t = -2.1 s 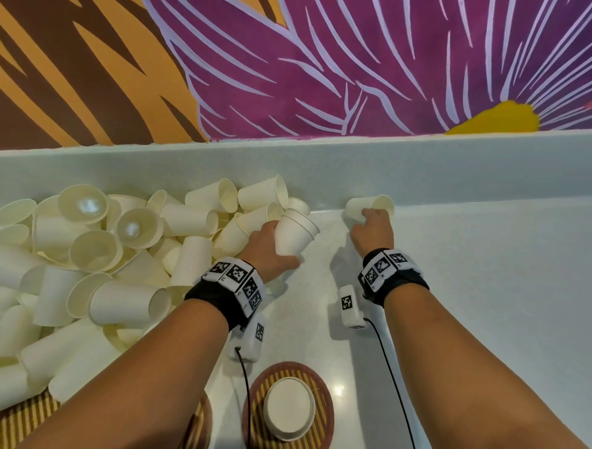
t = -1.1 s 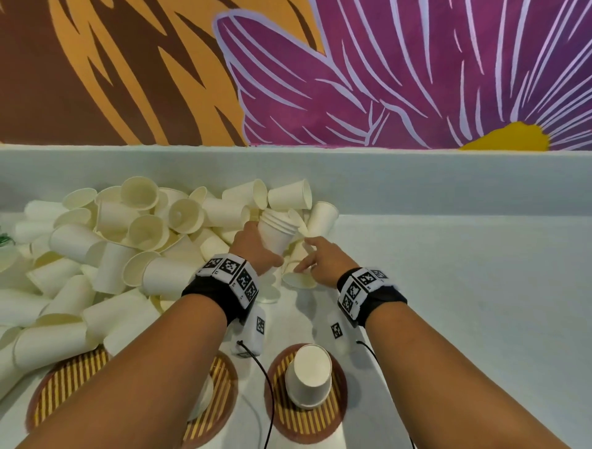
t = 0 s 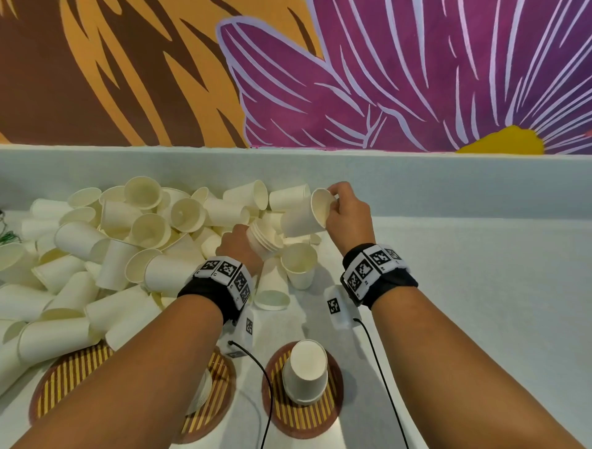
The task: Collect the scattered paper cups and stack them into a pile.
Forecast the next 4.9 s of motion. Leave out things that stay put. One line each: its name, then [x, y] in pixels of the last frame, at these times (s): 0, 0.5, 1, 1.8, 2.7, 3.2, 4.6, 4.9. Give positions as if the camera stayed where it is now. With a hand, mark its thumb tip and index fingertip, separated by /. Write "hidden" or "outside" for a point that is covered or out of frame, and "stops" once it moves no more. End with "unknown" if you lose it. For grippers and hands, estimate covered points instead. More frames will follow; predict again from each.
stack of white paper cups: [264, 238] [264, 235] [262, 244] [266, 239] [255, 235] [258, 235] [250, 243] [258, 245]
white paper cup: [300, 265] [299, 269] [295, 216] hidden hidden hidden hidden hidden
white paper cup: [273, 285] [273, 285] [273, 285] [273, 285] [273, 285] [262, 313] [289, 276] [296, 214]
left hand: [258, 265]/[246, 233] [267, 271]/[253, 241] [260, 276]/[243, 244] [267, 274]/[249, 244] [260, 269]/[238, 244] [262, 269]/[241, 242] [253, 277]/[236, 252] [260, 279]/[242, 251]
right hand: [339, 208]/[328, 195] [304, 255]/[297, 251] [312, 204]/[316, 216] [308, 252]/[306, 257] [298, 266]/[282, 273] [294, 307]/[262, 317] [292, 279]/[290, 276] [306, 206]/[310, 210]

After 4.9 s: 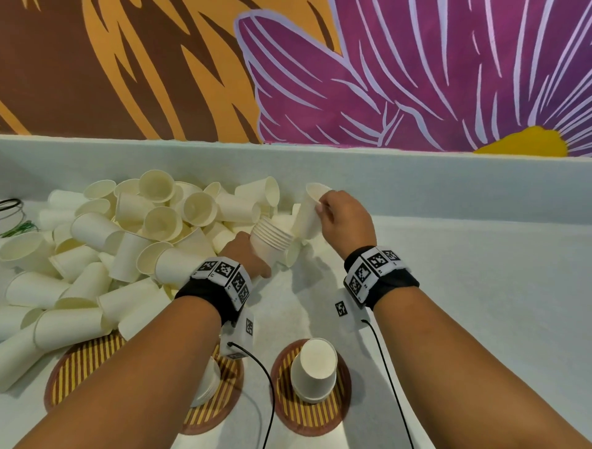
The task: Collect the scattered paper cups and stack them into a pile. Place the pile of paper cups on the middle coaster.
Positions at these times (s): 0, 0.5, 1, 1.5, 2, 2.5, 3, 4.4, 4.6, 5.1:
stack of white paper cups: [269, 242] [260, 230] [262, 230] [286, 240] [267, 258] [183, 276] [23, 310] [26, 389] [26, 375] [26, 375]
left hand: [271, 275]/[253, 247] [265, 265]/[245, 242] [263, 267]/[244, 241] [282, 273]/[271, 234] [253, 294]/[244, 247] [171, 296]/[153, 247] [31, 302]/[28, 264] [59, 363]/[51, 312] [61, 344]/[59, 305] [153, 306]/[157, 276]
right hand: [320, 204]/[323, 208] [304, 235]/[293, 235] [303, 226]/[297, 218] [309, 218]/[293, 206] [275, 267]/[274, 221] [205, 294]/[223, 231] [55, 345]/[107, 283] [82, 361]/[94, 353] [92, 345]/[101, 335] [198, 294]/[199, 298]

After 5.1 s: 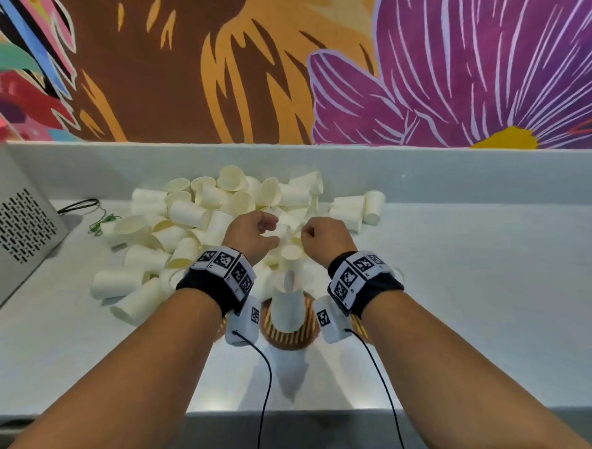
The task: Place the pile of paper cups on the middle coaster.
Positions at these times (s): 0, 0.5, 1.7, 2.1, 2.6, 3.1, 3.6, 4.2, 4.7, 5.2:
stack of white paper cups: hidden hidden hidden hidden hidden [357, 213] [382, 222] [384, 228] [385, 226] [365, 229]
left hand: [278, 240]/[276, 221] [355, 205]/[352, 191] [345, 218]/[348, 201] [352, 231]/[353, 215] [342, 232]/[331, 217] [358, 230]/[345, 213] [381, 242]/[370, 221] [381, 248]/[370, 226] [381, 247]/[371, 223] [366, 252]/[348, 226]
right hand: [310, 229]/[306, 236] [403, 200]/[403, 209] [375, 207]/[369, 211] [365, 205]/[359, 202] [370, 190]/[364, 189] [402, 204]/[398, 198] [434, 244]/[436, 242] [431, 284]/[435, 278] [425, 275]/[433, 268] [416, 283]/[420, 271]

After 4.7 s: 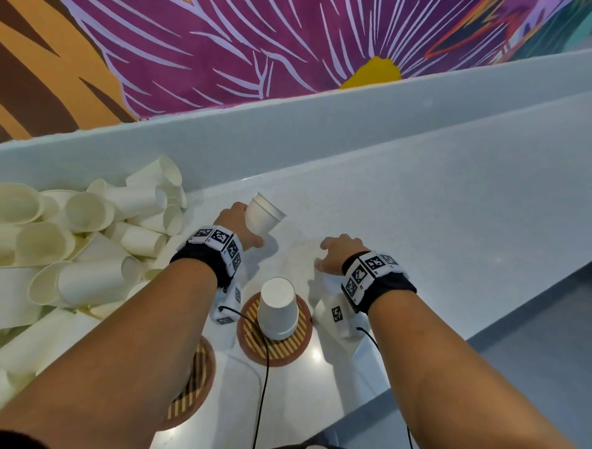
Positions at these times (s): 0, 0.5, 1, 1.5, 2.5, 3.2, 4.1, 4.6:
stack of white paper cups: [264, 214] [235, 230] [225, 289] [223, 312] [208, 294] [39, 274] [59, 268] [77, 272]
white paper cup: hidden hidden [144, 305] [144, 305] [144, 305] [144, 305] [143, 304] [126, 258]
left hand: [264, 242]/[247, 213] [244, 261]/[214, 232] [242, 323]/[200, 295] [241, 346]/[194, 319] [227, 330]/[178, 303] [69, 309]/[18, 283] [79, 295]/[38, 273] [71, 314]/[56, 267]
right hand: [318, 262]/[326, 246] [307, 282]/[312, 261] [333, 335]/[324, 299] [342, 340]/[337, 303] [297, 306]/[292, 276] [143, 296]/[149, 269] [134, 317]/[149, 279] [105, 272]/[118, 234]

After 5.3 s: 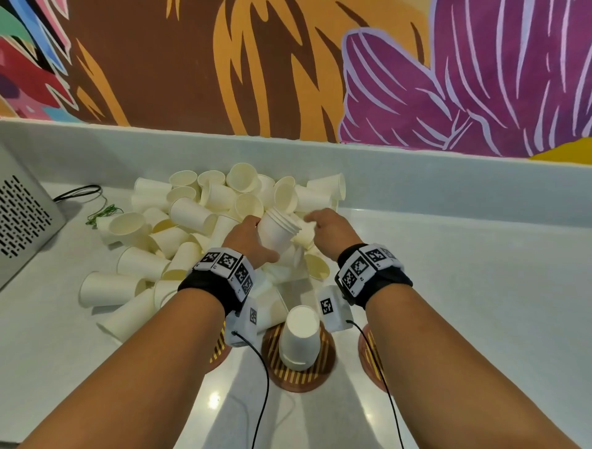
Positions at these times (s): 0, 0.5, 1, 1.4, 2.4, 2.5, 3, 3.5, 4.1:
stack of white paper cups: [277, 231] [263, 226] [259, 218] [249, 223] [271, 234] [270, 233] [275, 237] [267, 223] [261, 225]
white paper cup: [316, 266] [309, 232] hidden hidden hidden hidden hidden hidden hidden
white paper cup: hidden hidden hidden hidden [324, 268] [320, 259] [291, 209] hidden hidden
left hand: [279, 255]/[260, 225] [263, 255]/[246, 224] [260, 249]/[243, 221] [253, 254]/[235, 226] [269, 265]/[253, 235] [269, 266]/[252, 235] [276, 266]/[258, 237] [273, 255]/[251, 226] [264, 255]/[243, 225]
right hand: [319, 230]/[306, 220] [324, 238]/[329, 219] [305, 205]/[292, 200] [276, 246]/[272, 227] [332, 264]/[336, 249] [337, 236]/[333, 224] [305, 187]/[294, 180] [279, 208]/[272, 211] [297, 267]/[302, 266]

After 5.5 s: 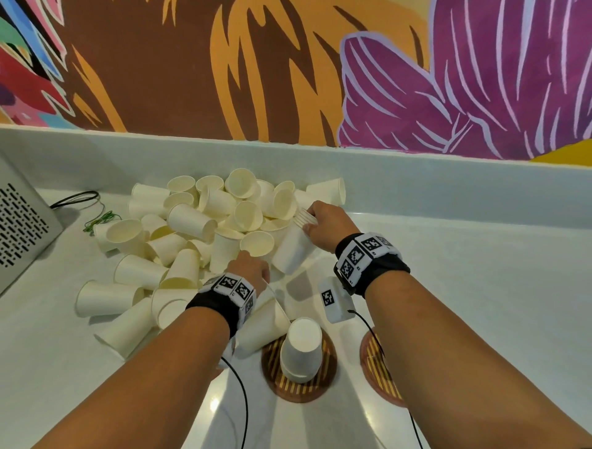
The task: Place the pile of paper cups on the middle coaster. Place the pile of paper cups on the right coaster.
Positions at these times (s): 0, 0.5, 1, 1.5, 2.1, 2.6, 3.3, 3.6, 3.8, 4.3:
stack of white paper cups: [295, 243] [292, 220] [276, 229] [279, 233] [272, 246] [286, 233] [297, 248] [336, 274] [370, 286] [434, 312]
white paper cup: [257, 250] [280, 266] [266, 258] hidden hidden hidden hidden hidden hidden hidden
white paper cup: hidden hidden hidden [315, 290] [316, 246] [295, 221] hidden hidden hidden hidden
left hand: [263, 279]/[267, 279] [278, 247]/[267, 247] [287, 239]/[267, 206] [287, 251]/[274, 208] [281, 266]/[270, 218] [288, 255]/[270, 200] [293, 274]/[281, 233] [336, 292]/[327, 250] [374, 303]/[361, 255] [450, 327]/[434, 272]
right hand: [305, 222]/[308, 213] [303, 203]/[306, 195] [289, 212]/[282, 212] [322, 257]/[325, 252] [335, 236]/[329, 218] [309, 208]/[296, 192] [321, 245]/[328, 213] [352, 301]/[356, 241] [377, 318]/[385, 260] [421, 347]/[433, 304]

